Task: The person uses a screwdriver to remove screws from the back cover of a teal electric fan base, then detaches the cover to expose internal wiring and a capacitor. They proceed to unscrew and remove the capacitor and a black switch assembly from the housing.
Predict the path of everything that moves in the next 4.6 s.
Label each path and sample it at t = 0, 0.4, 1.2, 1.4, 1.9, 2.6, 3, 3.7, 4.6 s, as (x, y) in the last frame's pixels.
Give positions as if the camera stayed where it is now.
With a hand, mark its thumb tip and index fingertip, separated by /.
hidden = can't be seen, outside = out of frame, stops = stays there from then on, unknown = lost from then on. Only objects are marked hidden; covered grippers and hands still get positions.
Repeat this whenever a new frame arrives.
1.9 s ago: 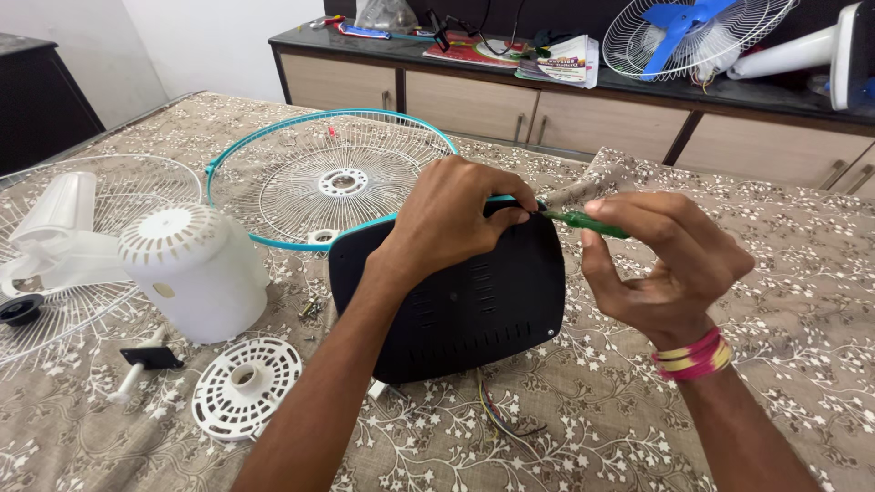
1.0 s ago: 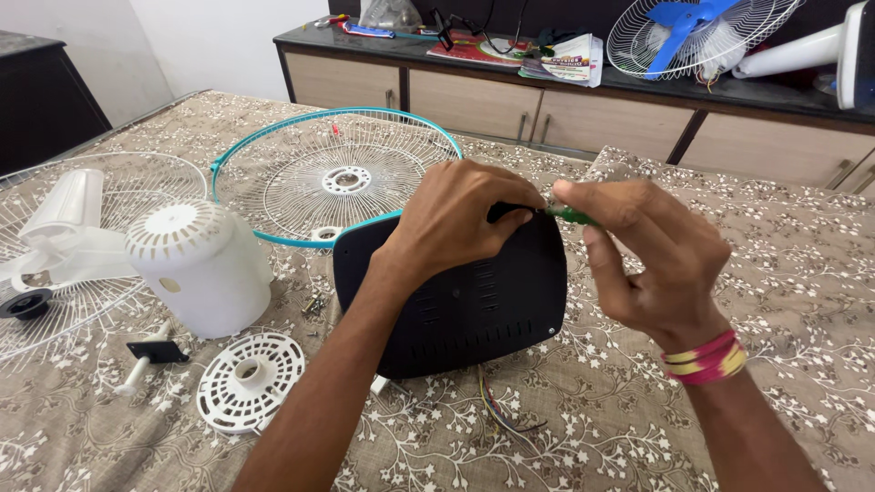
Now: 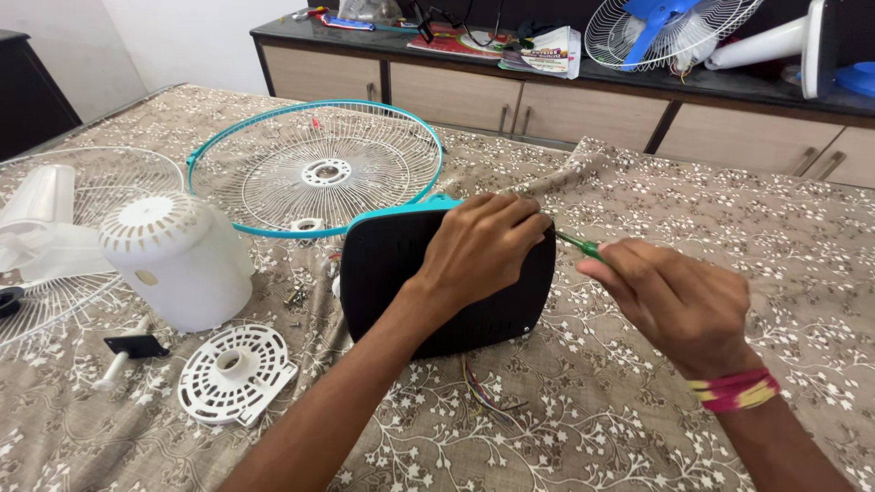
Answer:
green-handled screwdriver: (589, 249) (603, 255) (585, 268) (581, 258) (588, 255) (593, 252) (592, 285) (545, 347) (545, 347)
left hand: (535, 236)/(543, 221) (538, 246)/(540, 221) (542, 250)/(549, 219) (541, 251)/(551, 223) (539, 247)/(539, 231) (536, 249)/(551, 218) (538, 248)/(543, 216) (522, 239)/(529, 211) (530, 238)/(524, 206)
right hand: (587, 276)/(609, 250) (599, 270)/(623, 261) (582, 294)/(589, 287) (587, 281)/(585, 275) (594, 271)/(598, 262) (600, 262)/(603, 243) (587, 272)/(603, 248) (553, 240)/(565, 233) (550, 231)/(565, 222)

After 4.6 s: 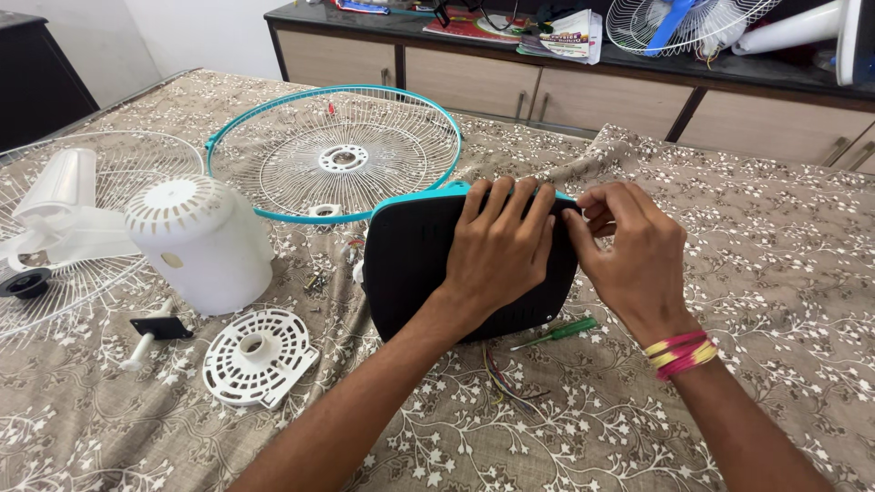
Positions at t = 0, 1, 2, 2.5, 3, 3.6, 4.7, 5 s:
black fan base cover: (472, 269) (472, 269) (470, 272) (471, 271) (470, 272) (472, 269) (492, 268) (568, 208)
teal fan base housing: (444, 193) (417, 196) (408, 198) (409, 198) (407, 199) (405, 198) (540, 187) (561, 100)
small silver screw: (581, 210) hidden hidden (576, 214) (566, 219) (420, 380) hidden hidden
left hand: (549, 221)/(544, 187) (534, 197)/(521, 196) (536, 190)/(495, 202) (535, 192)/(493, 206) (534, 192)/(493, 203) (530, 190)/(489, 204) (557, 247)/(507, 189) (572, 180)/(510, 136)
right hand: (570, 213)/(585, 204) (574, 218)/(582, 213) (565, 214)/(572, 205) (570, 213)/(578, 200) (563, 222)/(576, 220) (436, 386)/(430, 381) (580, 284)/(601, 263) (589, 269)/(611, 237)

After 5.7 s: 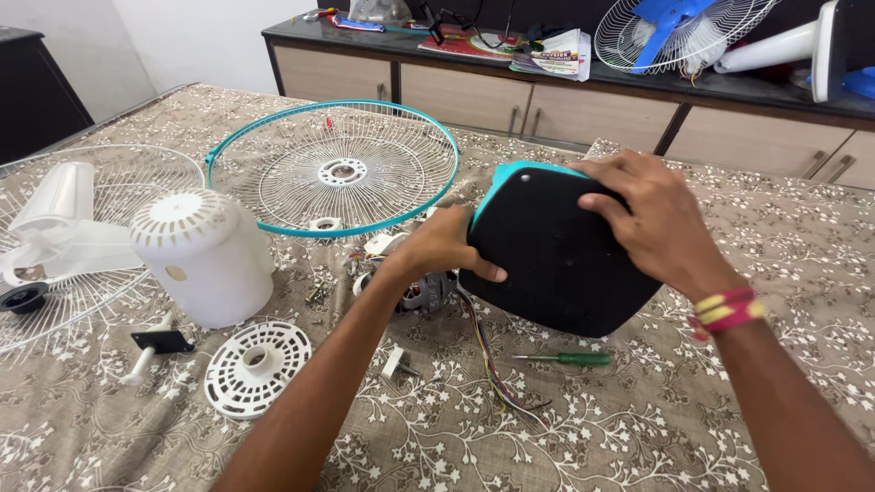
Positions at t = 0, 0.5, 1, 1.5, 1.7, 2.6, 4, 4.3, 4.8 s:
green-handled screwdriver: (571, 358) (571, 358) (577, 298) (584, 232) (554, 249) (546, 250) (527, 241) (546, 234) (547, 237)
teal fan base housing: (513, 174) (558, 189) (560, 191) (553, 181) stops
small silver screw: (525, 178) (525, 178) (525, 178) (525, 178) (498, 210) stops
left hand: (494, 283)/(484, 244) (503, 241)/(484, 190) (504, 250)/(495, 185) (513, 246)/(481, 200) (511, 236)/(488, 186) stops
right hand: (583, 199)/(578, 167) (545, 291)/(545, 264) (573, 361)/(580, 352) (554, 228)/(562, 214) (540, 240)/(552, 229) (540, 246)/(545, 237) (526, 251)/(531, 238) (531, 240)/(556, 223) (525, 247)/(554, 222)

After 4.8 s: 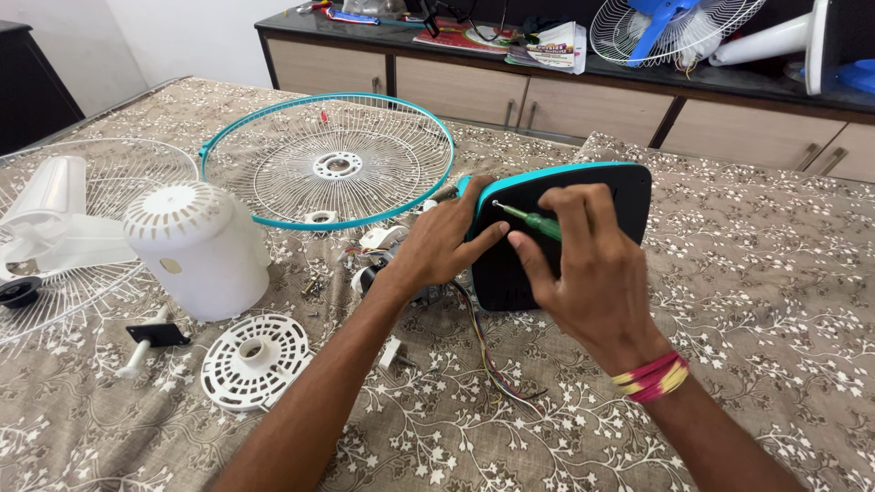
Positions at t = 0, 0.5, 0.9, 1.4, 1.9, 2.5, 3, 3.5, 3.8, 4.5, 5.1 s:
green-handled screwdriver: (539, 223) (532, 235) (542, 224) (526, 226) (526, 217) (530, 216) (572, 203) (609, 193) (575, 229) (498, 314) (529, 368)
left hand: (503, 226)/(486, 179) (503, 226)/(486, 179) (503, 226)/(486, 178) (503, 228)/(486, 180) (503, 228)/(485, 181) (509, 229)/(492, 170) (498, 208)/(506, 198) (507, 202)/(491, 201) (469, 264)/(474, 266) (421, 361)/(432, 356) (437, 292)/(450, 288)
right hand: (519, 235)/(548, 210) (525, 239)/(529, 227) (523, 228)/(553, 214) (519, 245)/(530, 223) (532, 227)/(542, 221) (527, 227)/(536, 204) (575, 209)/(572, 207) (587, 189)/(605, 185) (557, 236)/(569, 221) (493, 328)/(494, 316) (538, 387)/(523, 362)

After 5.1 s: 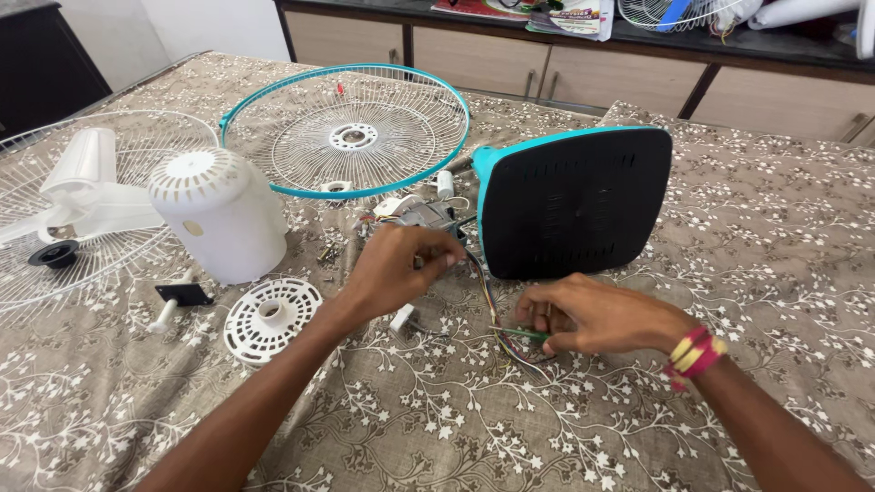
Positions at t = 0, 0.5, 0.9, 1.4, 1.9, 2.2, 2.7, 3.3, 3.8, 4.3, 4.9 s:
green-handled screwdriver: (539, 335) (605, 355) stops
black fan base cover: (573, 205) (578, 203) (577, 203) (583, 203) (584, 220) (617, 265) (749, 269) (750, 276) (741, 285) (763, 277) (763, 277)
teal fan base housing: (541, 141) (565, 134) (572, 133) (584, 132) (586, 151) (582, 193) (577, 200) stops
left hand: (449, 259)/(462, 255) (524, 189)/(493, 150) (551, 199)/(521, 150) (541, 199)/(531, 145) (509, 156)/(526, 145) (518, 177)/(528, 138) (504, 169)/(499, 145) (511, 190)/(500, 146) (514, 193)/(502, 142) (518, 177)/(502, 147) (501, 156)/(508, 152)
right hand: (548, 353)/(533, 329) (625, 208)/(658, 185) (617, 194)/(665, 130) (626, 184)/(680, 144) (639, 219)/(675, 184) (679, 253)/(680, 245) (855, 212)/(840, 202) (858, 272)/(828, 243) (839, 274)/(796, 240) (596, 224)/(591, 212) (553, 249)/(566, 223)

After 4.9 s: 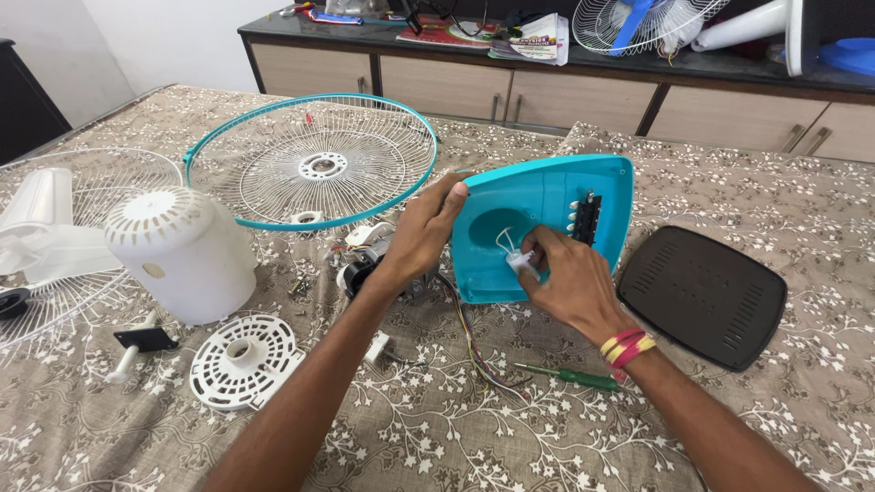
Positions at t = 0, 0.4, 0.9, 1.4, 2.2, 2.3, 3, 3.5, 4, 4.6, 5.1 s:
green-handled screwdriver: (574, 377) (574, 377) (574, 377) (574, 377) (574, 377) (574, 377) (574, 377) (566, 378) (590, 304) (602, 271) (612, 276)
teal fan base housing: (541, 227) (552, 224) (580, 220) (579, 220) (574, 218) (571, 218) (553, 215) stops
white cylindrical capacitor: (521, 265) (532, 264) (578, 257) (574, 262) (564, 257) (561, 257) (540, 256) stops
left hand: (460, 185)/(469, 179) (470, 202)/(475, 175) (537, 270)/(525, 194) (541, 282)/(512, 193) (520, 273)/(500, 186) (519, 271)/(499, 184) (462, 250)/(466, 181) (528, 289)/(540, 243) (541, 265)/(526, 234) (511, 265)/(512, 243) (511, 268)/(507, 245)
right hand: (519, 272)/(529, 246) (530, 277)/(547, 223) (579, 273)/(597, 226) (559, 269)/(579, 235) (555, 283)/(560, 240) (552, 283)/(557, 240) (556, 284)/(557, 272) (587, 401)/(596, 375) (612, 302)/(603, 302) (626, 281)/(609, 274) (633, 285)/(612, 266)

